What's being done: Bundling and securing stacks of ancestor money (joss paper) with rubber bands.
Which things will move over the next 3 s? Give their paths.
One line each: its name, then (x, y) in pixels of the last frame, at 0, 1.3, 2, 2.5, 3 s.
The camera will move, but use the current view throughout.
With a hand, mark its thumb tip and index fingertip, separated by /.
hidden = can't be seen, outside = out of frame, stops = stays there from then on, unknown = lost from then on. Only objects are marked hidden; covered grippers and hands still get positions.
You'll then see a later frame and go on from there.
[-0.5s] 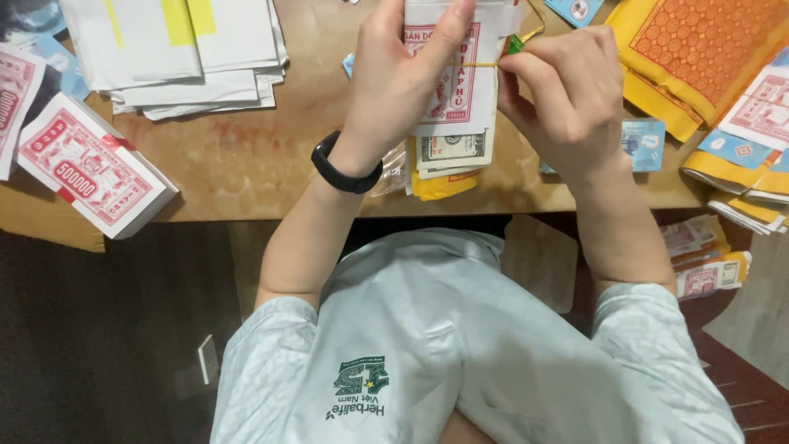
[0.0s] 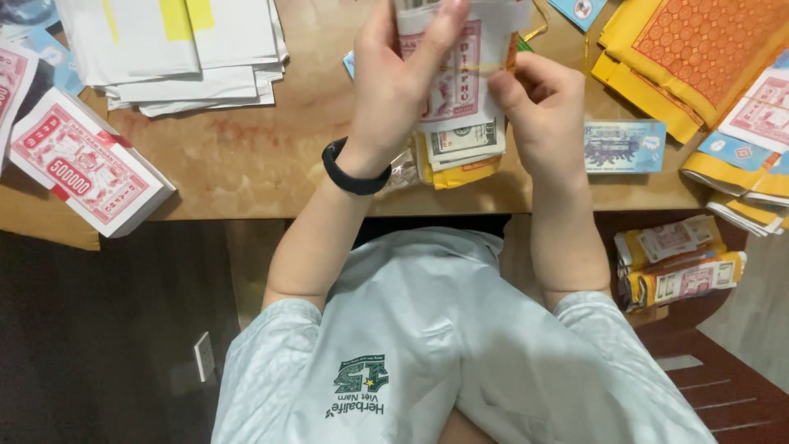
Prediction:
rubber-banded bundle of joss paper: (460, 86) (740, 244) (701, 262) hidden hidden
left hand: (453, 14)/(452, 6) (482, 43)/(493, 23) (350, 93)/(365, 87) (206, 123)/(219, 110) unknown
right hand: (495, 77)/(487, 73) (733, 253)/(744, 239) (746, 285)/(737, 281) (716, 66)/(726, 72) (522, 48)/outside

